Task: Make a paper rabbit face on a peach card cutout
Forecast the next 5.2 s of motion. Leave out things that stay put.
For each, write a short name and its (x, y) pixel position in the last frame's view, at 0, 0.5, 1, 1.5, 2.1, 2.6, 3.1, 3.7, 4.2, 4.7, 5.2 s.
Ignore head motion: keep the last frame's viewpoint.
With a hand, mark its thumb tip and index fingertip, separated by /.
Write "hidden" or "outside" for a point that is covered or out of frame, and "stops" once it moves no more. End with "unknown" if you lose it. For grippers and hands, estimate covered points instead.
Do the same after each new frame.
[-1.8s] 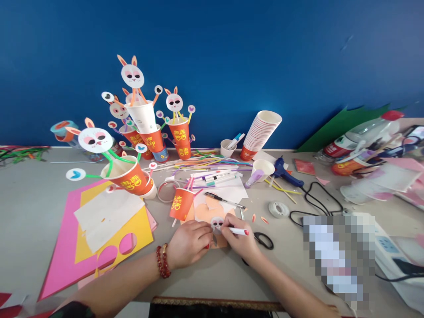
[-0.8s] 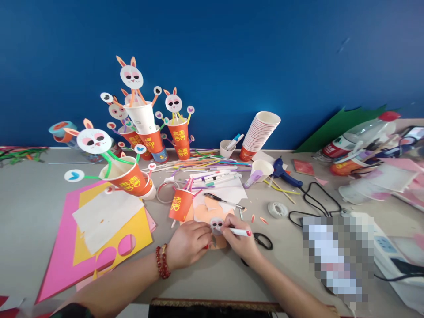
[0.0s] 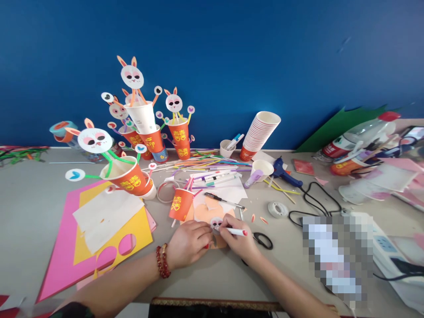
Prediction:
white marker with red end: (235, 231) (243, 228) (256, 243) (241, 255) (237, 250) (232, 273) (246, 246) (268, 222) (264, 224) stops
red marker cap: hidden hidden (203, 240) (211, 249) (212, 249) (212, 265) (226, 236) (252, 207) stops
left hand: (211, 244)/(214, 242) (210, 245)/(214, 241) (212, 239)/(217, 240) (216, 249)/(219, 253) (223, 253)/(219, 247) (220, 258)/(230, 251) (223, 238)/(229, 236) (222, 237)/(219, 222) (221, 234)/(219, 221) (222, 236)/(219, 223) (212, 236)/(215, 225)
right hand: (223, 228)/(225, 233) (229, 223)/(232, 229) (238, 235)/(240, 239) (222, 249)/(226, 255) (243, 241)/(245, 247) (216, 267)/(219, 272) (253, 245)/(251, 255) (271, 225)/(269, 219) (263, 230)/(260, 225) (246, 238)/(242, 234) (247, 239)/(241, 236)

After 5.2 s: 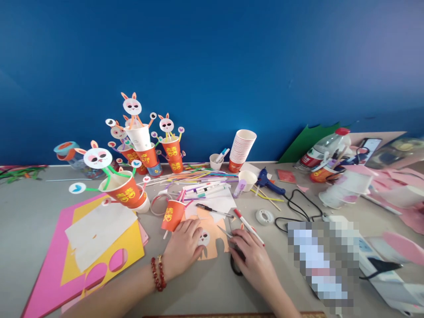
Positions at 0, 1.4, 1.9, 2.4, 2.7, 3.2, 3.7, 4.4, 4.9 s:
white marker with red end: (249, 227) (258, 222) stops
red marker cap: (238, 213) (246, 208) stops
round white paper rabbit face: (203, 238) (208, 236) (209, 239) (209, 238) (210, 235) (209, 234) (210, 236) (213, 242) (215, 243)
black-handled scissors: (233, 244) (233, 244) (233, 244) (233, 244) (233, 244) (233, 244) (236, 248) (250, 252) (250, 252)
left hand: (202, 245)/(205, 234) (206, 244)/(211, 231) (207, 244)/(215, 228) (206, 244)/(215, 227) (211, 244)/(212, 220) (212, 243)/(215, 223) (211, 238)/(217, 227) (212, 253)/(217, 225) (215, 256)/(218, 228)
right hand: (235, 246)/(230, 244) (265, 228)/(260, 221) (222, 244)/(215, 241) (221, 243)/(212, 228) (221, 238)/(216, 225) (219, 240)/(218, 228) (240, 246)/(230, 242) (225, 240)/(220, 238) (226, 246)/(220, 244)

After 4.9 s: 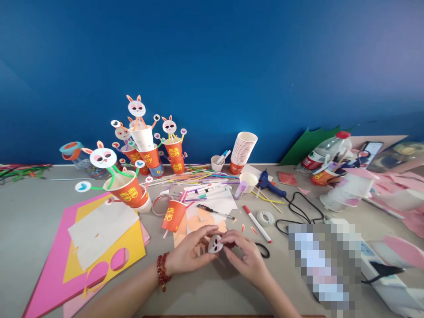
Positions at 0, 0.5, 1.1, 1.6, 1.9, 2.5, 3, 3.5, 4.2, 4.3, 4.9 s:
round white paper rabbit face: (216, 244) (215, 244) (214, 243) (212, 243) (212, 241) (215, 244) (214, 253) (217, 254) (216, 243) (215, 242) (214, 234)
purple glue stick: (241, 189) (241, 189) (241, 189) (241, 189) (241, 189) (241, 189) (241, 189) (237, 185) (224, 236) (225, 242) (271, 226)
left hand: (215, 256)/(219, 228) (216, 258)/(220, 233) (212, 239)/(207, 243) (207, 242)/(209, 245) (206, 248)/(211, 248) (206, 248)/(211, 249) (205, 255)/(210, 256) (212, 252)/(213, 253) (217, 245)/(216, 241) (215, 246)/(215, 242) (215, 231)/(212, 232)
right hand: (227, 247)/(221, 245) (227, 244)/(223, 245) (222, 242)/(220, 242) (222, 245)/(222, 249) (226, 246)/(222, 249) (233, 236)/(229, 237) (241, 193)/(245, 190) (236, 192)/(239, 192) (227, 241)/(222, 235) (225, 246)/(224, 242) (263, 225)/(259, 218)

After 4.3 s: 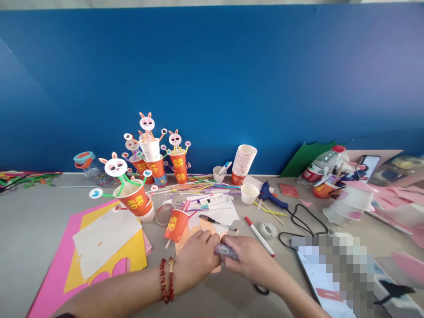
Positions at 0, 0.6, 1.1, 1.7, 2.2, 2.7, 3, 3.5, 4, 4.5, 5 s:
round white paper rabbit face: (218, 252) (217, 243) (227, 214) (221, 236) (218, 237) (219, 236) (217, 238) (218, 237) (220, 231) stops
purple glue stick: (227, 252) (271, 235) (271, 244) (248, 264) (239, 258) (235, 255) (232, 256) (234, 247) (229, 246) (228, 248) (228, 249)
purple glue stick cap: hidden (207, 218) (217, 217) (228, 215) stops
left hand: (217, 258)/(217, 254) (218, 241)/(215, 241) (226, 216)/(224, 217) (216, 244)/(223, 244) (213, 241)/(217, 239) (214, 238)/(220, 236) (213, 239)/(221, 233) (215, 245)/(220, 229) (216, 239)/(221, 228) stops
right hand: (228, 257)/(226, 253) (264, 236)/(260, 229) (267, 243)/(264, 234) (242, 263)/(244, 252) (236, 259)/(234, 249) (231, 257)/(227, 247) (229, 258)/(224, 248) (228, 250)/(226, 239) (223, 249)/(221, 237) stops

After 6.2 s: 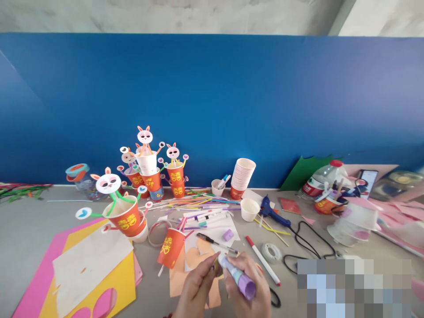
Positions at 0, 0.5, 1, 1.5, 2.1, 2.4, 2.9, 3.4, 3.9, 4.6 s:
round white paper rabbit face: (218, 266) (222, 258) (219, 261) (218, 262) (218, 258) (217, 261) (220, 257) (217, 264) stops

